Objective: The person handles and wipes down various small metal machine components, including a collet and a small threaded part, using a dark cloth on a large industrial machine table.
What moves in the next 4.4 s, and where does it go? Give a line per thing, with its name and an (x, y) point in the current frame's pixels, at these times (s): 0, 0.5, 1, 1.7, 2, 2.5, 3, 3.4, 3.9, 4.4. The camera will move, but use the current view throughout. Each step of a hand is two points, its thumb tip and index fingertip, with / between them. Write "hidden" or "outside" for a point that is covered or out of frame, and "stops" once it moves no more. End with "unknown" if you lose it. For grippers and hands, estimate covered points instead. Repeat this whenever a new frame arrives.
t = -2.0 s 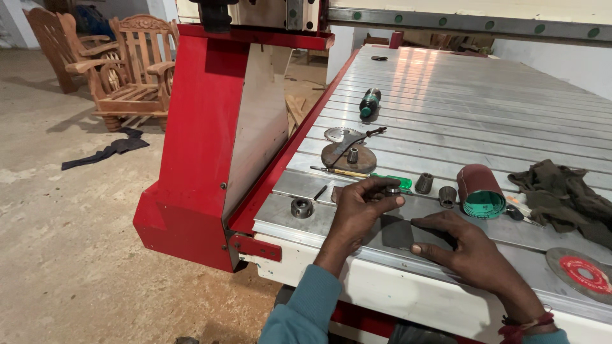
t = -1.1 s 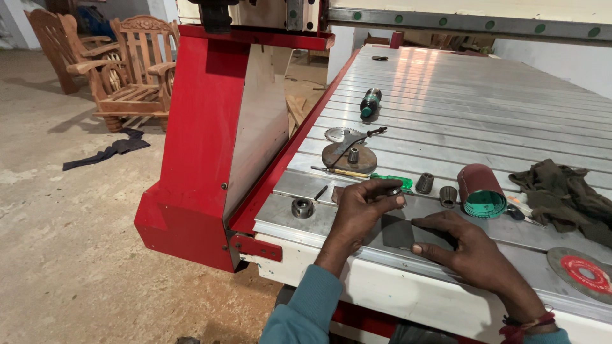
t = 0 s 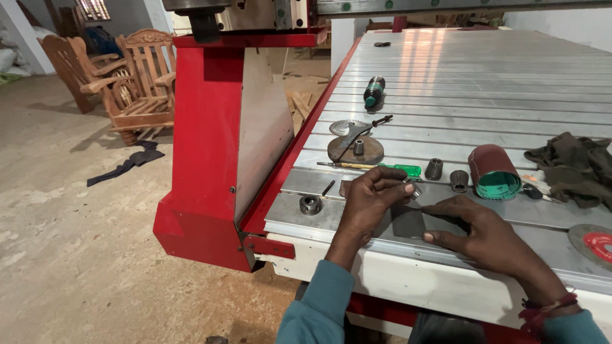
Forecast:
small shiny steel collet: (413, 189) (413, 194) (413, 191) (417, 187) (417, 186) (411, 205) (417, 212) (423, 212) (422, 212) (414, 212)
dark gray sandpaper piece: (408, 222) (409, 222) (410, 222) (409, 223) (409, 223) (415, 224) (420, 226) (422, 227) (424, 225) (418, 221)
left hand: (410, 188)/(406, 176) (414, 191)/(411, 180) (410, 186)/(412, 176) (412, 200)/(412, 179) (412, 194)/(417, 174) (407, 207)/(412, 195) (418, 222)/(426, 201) (425, 217)/(432, 199) (422, 217)/(429, 206) (415, 215)/(417, 203)

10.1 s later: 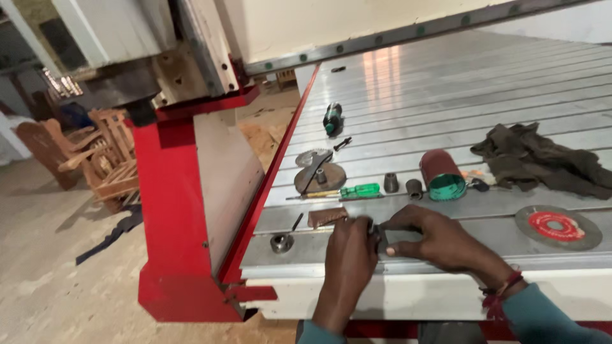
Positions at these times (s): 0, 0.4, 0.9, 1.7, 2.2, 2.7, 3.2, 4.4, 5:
small shiny steel collet: (373, 230) (373, 234) (370, 235) (350, 207) (348, 210) (353, 207) (359, 208) (357, 211) (356, 206)
dark olive cloth: (536, 161) (536, 161) (536, 161) (536, 161) (510, 157) (538, 146) hidden (382, 237) (378, 241)
left hand: (373, 236)/(369, 226) (373, 243)/(370, 231) (373, 245)/(369, 233) (348, 209)/(348, 198) (346, 210)/(346, 202) (353, 214)/(348, 199) (355, 212)/(353, 205) (362, 218)/(358, 209) (361, 213)/(367, 211)
right hand: (386, 251)/(384, 224) (391, 255)/(385, 227) (387, 252)/(386, 228) (389, 250)/(392, 224) (498, 154)/(511, 135) (523, 121)/(534, 118) unknown

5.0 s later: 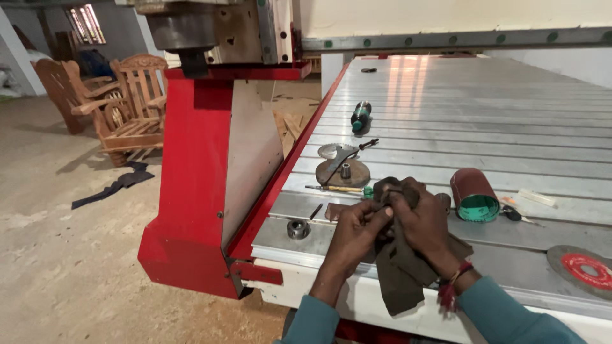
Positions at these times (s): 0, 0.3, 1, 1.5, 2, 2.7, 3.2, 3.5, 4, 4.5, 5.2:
small shiny steel collet: (383, 205) (382, 203) (383, 202) (386, 212) (391, 215) hidden hidden hidden (394, 214) hidden hidden
dark olive cloth: (402, 244) (404, 228) (403, 228) (396, 248) (398, 252) (396, 254) (388, 254) (388, 252) (392, 245) (395, 235) (396, 237)
left hand: (388, 213)/(393, 212) (378, 205)/(387, 202) (373, 201)/(386, 198) (380, 200)/(390, 198) (397, 221)/(394, 205) (395, 220)/(372, 186) (380, 208)/(373, 199) (386, 210)/(387, 208) (387, 209)/(392, 202) (392, 222)/(364, 179) (390, 213)/(379, 194)
right hand: (394, 194)/(393, 188) (423, 177)/(406, 184) (432, 169)/(410, 179) (400, 185)/(396, 191) (392, 187)/(394, 195) (391, 188)/(389, 191) (384, 193)/(388, 182) (390, 187)/(393, 203) (397, 184)/(398, 187) (385, 194)/(390, 190) (396, 190)/(405, 190)

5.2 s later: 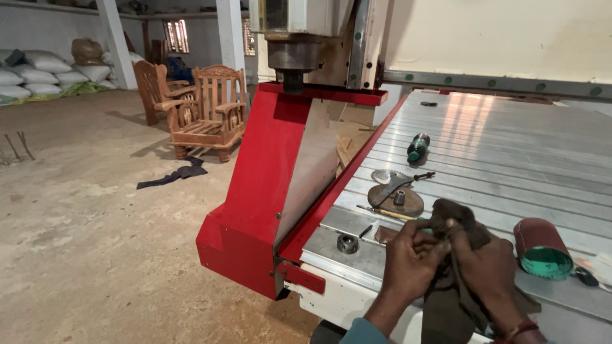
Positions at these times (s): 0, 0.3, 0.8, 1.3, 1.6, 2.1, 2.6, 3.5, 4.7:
dark olive cloth: (451, 272) (437, 268) (442, 272) (439, 282) (442, 281) (440, 274) (441, 276) (438, 262) (460, 261)
left hand: (445, 246)/(435, 225) (414, 226)/(424, 217) (414, 218)/(431, 221) (383, 211)/(426, 218) (419, 224)/(440, 230) (427, 234)/(432, 225) (422, 233)/(429, 220) (420, 236)/(415, 254) (453, 250)/(427, 223)
right hand: (452, 225)/(461, 226) (426, 241)/(429, 213) (423, 241)/(423, 224) (415, 244)/(426, 223) (437, 221)/(445, 230) (438, 222)/(443, 227) (426, 238)/(436, 227) (427, 250)/(435, 229) (438, 247)/(442, 234)

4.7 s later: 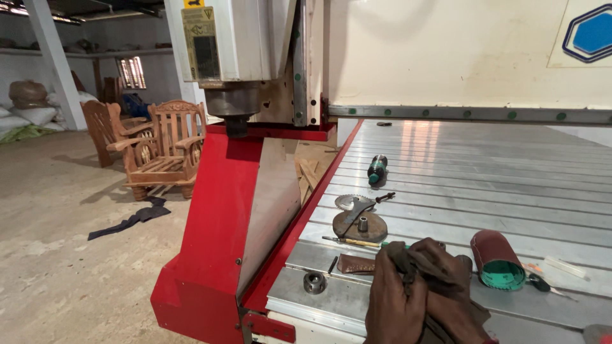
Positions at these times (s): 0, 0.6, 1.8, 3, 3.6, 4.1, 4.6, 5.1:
dark olive cloth: (426, 282) (407, 268) (415, 265) (416, 289) (423, 294) (424, 287) (486, 262) outside
left hand: (417, 272)/(391, 246) (409, 266)/(412, 255) (392, 259)/(400, 248) (408, 274)/(415, 263) (418, 281)/(422, 264) (406, 270)/(410, 252) (396, 260)/(403, 258) (401, 258)/(408, 264)
right hand: (405, 270)/(407, 255) (422, 258)/(423, 249) (417, 261)/(424, 236) (414, 270)/(413, 252) (429, 258)/(425, 249) (430, 255)/(436, 240) (474, 225)/(471, 207) outside/(608, 259)

